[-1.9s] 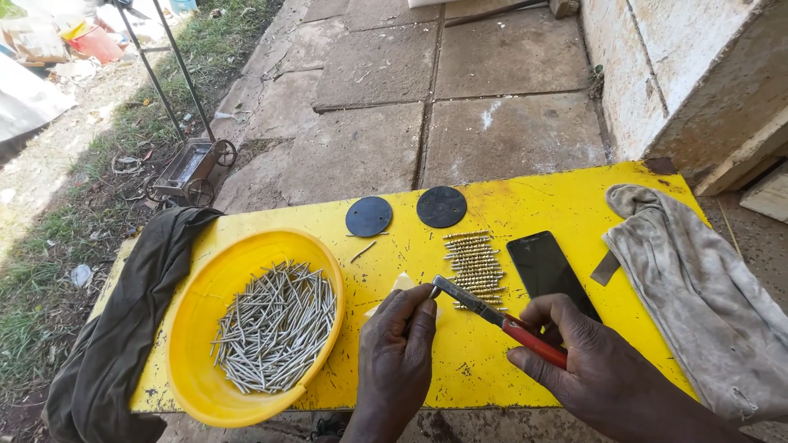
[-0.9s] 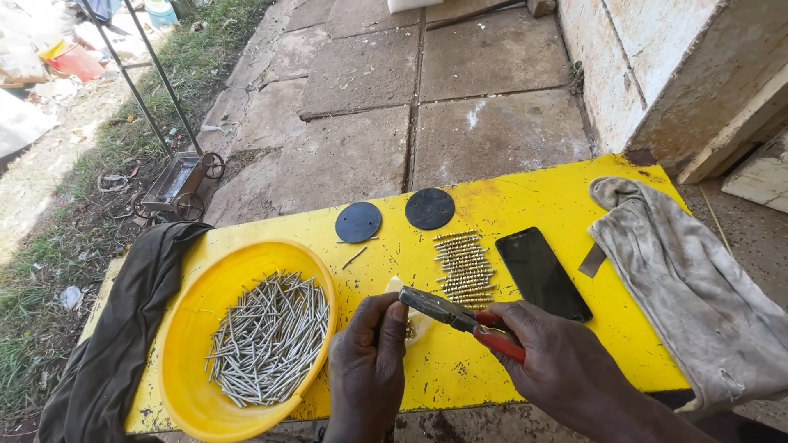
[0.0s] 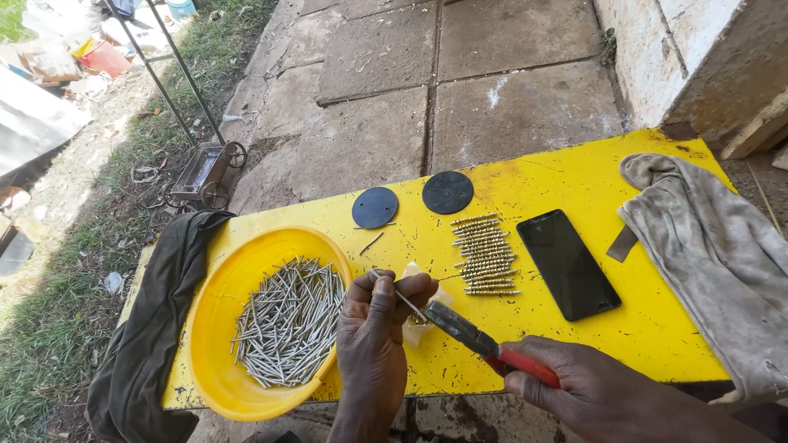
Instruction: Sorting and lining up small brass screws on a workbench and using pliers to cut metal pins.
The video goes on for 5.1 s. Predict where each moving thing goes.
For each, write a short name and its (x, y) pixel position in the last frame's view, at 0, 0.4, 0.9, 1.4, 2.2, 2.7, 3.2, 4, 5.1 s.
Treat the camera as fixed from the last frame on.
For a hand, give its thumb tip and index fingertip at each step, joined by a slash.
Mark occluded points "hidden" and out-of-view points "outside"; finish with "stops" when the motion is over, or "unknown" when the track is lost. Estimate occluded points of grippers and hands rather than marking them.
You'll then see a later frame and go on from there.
red-handled pliers: (490, 349) (474, 359) (471, 360) (468, 363) (469, 365) (472, 360) (473, 360) (483, 331) (487, 318)
silver metal pin: (401, 297) (399, 294) (399, 293) (398, 294) (392, 300) (391, 293) (396, 297) (408, 279) (420, 281)
left hand: (382, 283)/(387, 281) (388, 282)/(391, 283) (388, 281)/(390, 283) (385, 280)/(388, 283) (378, 282)/(376, 288) (349, 280)/(391, 278) (368, 282)/(393, 278) (389, 284)/(403, 269) (411, 285)/(410, 284)
right hand: (506, 378)/(492, 359) (494, 393)/(481, 399) (491, 395)/(469, 409) (490, 397)/(467, 416) (491, 389)/(482, 422) (495, 381)/(478, 397) (497, 394)/(470, 408) (493, 361)/(470, 359) (487, 350)/(477, 343)

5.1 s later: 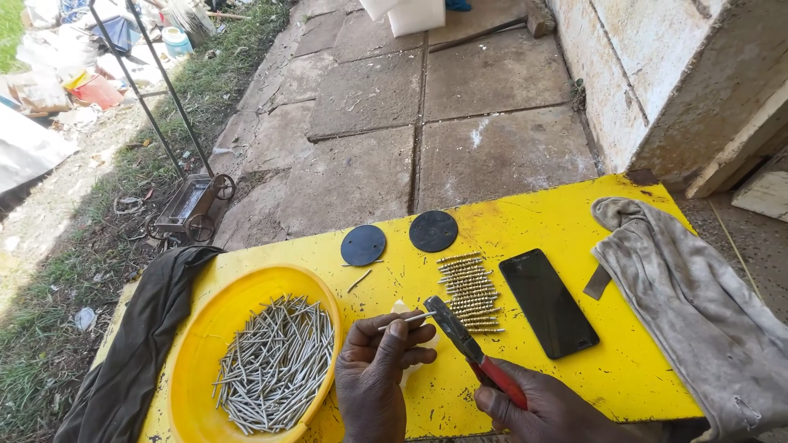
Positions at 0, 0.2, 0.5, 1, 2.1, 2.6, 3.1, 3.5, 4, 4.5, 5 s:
red-handled pliers: (475, 357) (473, 354) (475, 353) (476, 344) (472, 353) (492, 350) (486, 354) (482, 355) (474, 365) (480, 346) (473, 351)
silver metal pin: (409, 320) (412, 324) (409, 320) (406, 316) (415, 312) (425, 313) (423, 324) (416, 328) (397, 358) (409, 322) (400, 322)
left hand: (400, 324)/(399, 323) (411, 327)/(407, 325) (408, 325)/(402, 322) (405, 327)/(399, 325) (415, 329)/(409, 313) (422, 329)/(424, 334) (422, 331)/(436, 334) (410, 334)/(435, 335) (387, 329)/(433, 356) (382, 326)/(420, 356) (359, 331)/(422, 344)
right hand: (475, 389)/(466, 382) (473, 387)/(462, 376) (475, 386)/(465, 374) (479, 372)/(482, 346) (475, 384)/(477, 359) (496, 385)/(488, 339) (492, 384)/(484, 342) (489, 386)/(482, 351) (478, 395)/(474, 389) (485, 375)/(470, 364) (479, 382)/(460, 372)

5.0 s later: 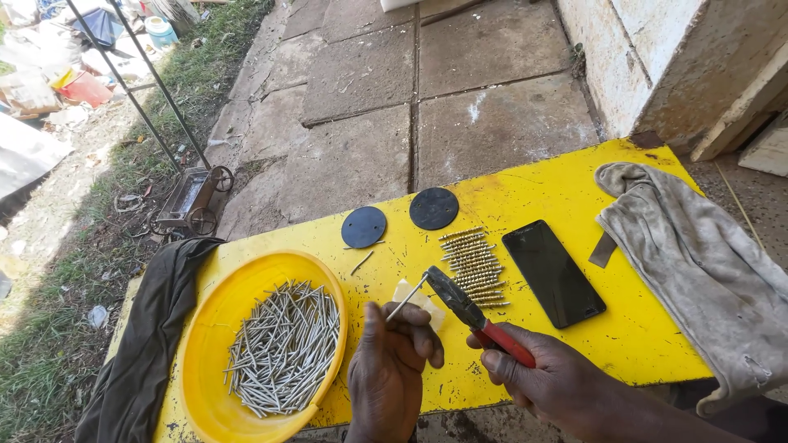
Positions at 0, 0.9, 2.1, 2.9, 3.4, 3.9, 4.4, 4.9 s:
silver metal pin: (406, 299) (384, 291) (431, 297) (432, 295) (428, 292) (423, 284) (421, 300) (422, 305)
left hand: (365, 309)/(429, 318) (395, 304)/(408, 285) (435, 318)/(435, 305) (426, 315)/(429, 299) (419, 314)/(433, 299) (414, 309)/(417, 288) (429, 317)/(422, 290) (420, 314)/(424, 294)
right hand: (488, 353)/(468, 344) (506, 367)/(497, 371) (494, 358)/(492, 351) (493, 362)/(489, 328) (482, 359)/(495, 356) (472, 362)/(480, 345) (476, 358)/(479, 360) (487, 360)/(493, 365)

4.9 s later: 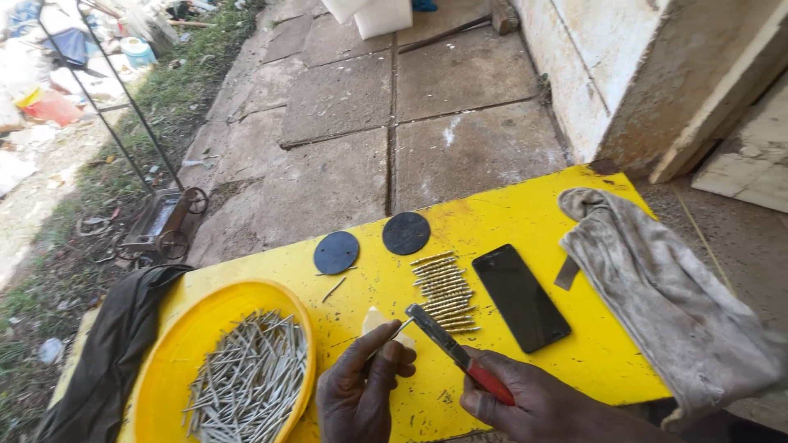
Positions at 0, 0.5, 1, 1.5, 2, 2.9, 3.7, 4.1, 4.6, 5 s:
red-handled pliers: (464, 361) (469, 347) (629, 250) (627, 260) stops
silver metal pin: (395, 335) (396, 324) (389, 312) (455, 333) (517, 294) (489, 312) (487, 316) (487, 315) (495, 340) (492, 343)
left hand: (392, 345)/(397, 324) (376, 342)/(391, 326) (364, 326)/(397, 344) (423, 342)/(450, 381) (445, 351)/(472, 392) (423, 359)/(417, 316) (435, 366)/(419, 312) (438, 368)/(420, 314) (437, 374)/(419, 317) (438, 374)/(421, 320)
right hand: (461, 391)/(468, 396) (473, 378)/(460, 327) (617, 282)/(646, 251) (474, 347)/(461, 340) (523, 299)/(508, 302) (499, 326)/(497, 318) (496, 329)/(494, 318) (497, 328)/(496, 317) (516, 349)/(508, 333) (510, 351)/(508, 346)

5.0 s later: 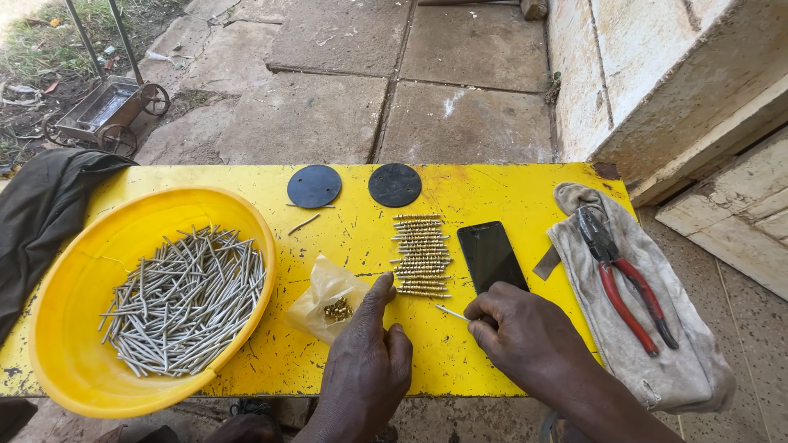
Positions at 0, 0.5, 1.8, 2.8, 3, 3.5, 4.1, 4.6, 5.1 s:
silver metal pin: (454, 314) (465, 304) (461, 315) (468, 307) (463, 308) (461, 304) (468, 298) (502, 252) (537, 211)
left hand: (396, 332)/(391, 275) (398, 334)/(390, 275) (400, 334)/(387, 279) (404, 337)/(396, 284) (405, 336)/(397, 283) (404, 338)/(398, 285) (405, 338)/(397, 282) (371, 307)/(360, 254) (392, 253)/(385, 221)
right hand: (471, 325)/(468, 320) (484, 318)/(481, 313) (479, 327)/(481, 330) (482, 320)/(485, 322) (480, 322)/(483, 325) (477, 320)/(480, 323) (486, 315)/(486, 316) (518, 269)/(513, 258) (546, 235)/(537, 226)

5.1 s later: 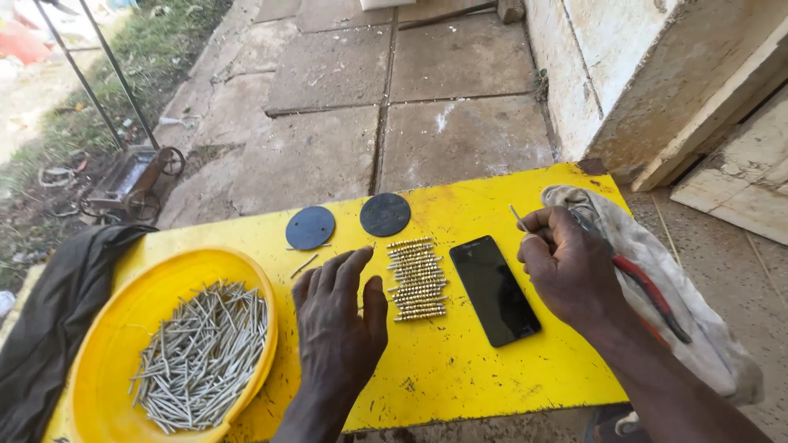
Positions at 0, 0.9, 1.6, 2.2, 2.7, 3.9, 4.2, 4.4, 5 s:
silver metal pin: (520, 219) (511, 222) (507, 223) (508, 222) (508, 226) (521, 229) (514, 226) (517, 230) (504, 234)
small plastic bag of brass pieces: (326, 332) (326, 332) (326, 332) (326, 332) hidden (335, 314) (337, 307) (343, 304) (349, 290)
left hand: (381, 282)/(371, 252) (405, 261)/(408, 229) (393, 258)/(416, 228) (398, 254)/(418, 223) (368, 247)/(388, 219) (329, 351)/(337, 328) (349, 325)/(341, 319) (346, 316)/(343, 314) (338, 313)/(348, 288)
right hand: (530, 242)/(523, 233) (524, 235)/(517, 231) (521, 235)/(515, 230) (524, 234)/(514, 231) (521, 240)/(516, 233) (526, 232)/(530, 225) (522, 230)/(527, 224) (526, 232)/(529, 226) (514, 239)/(519, 232)

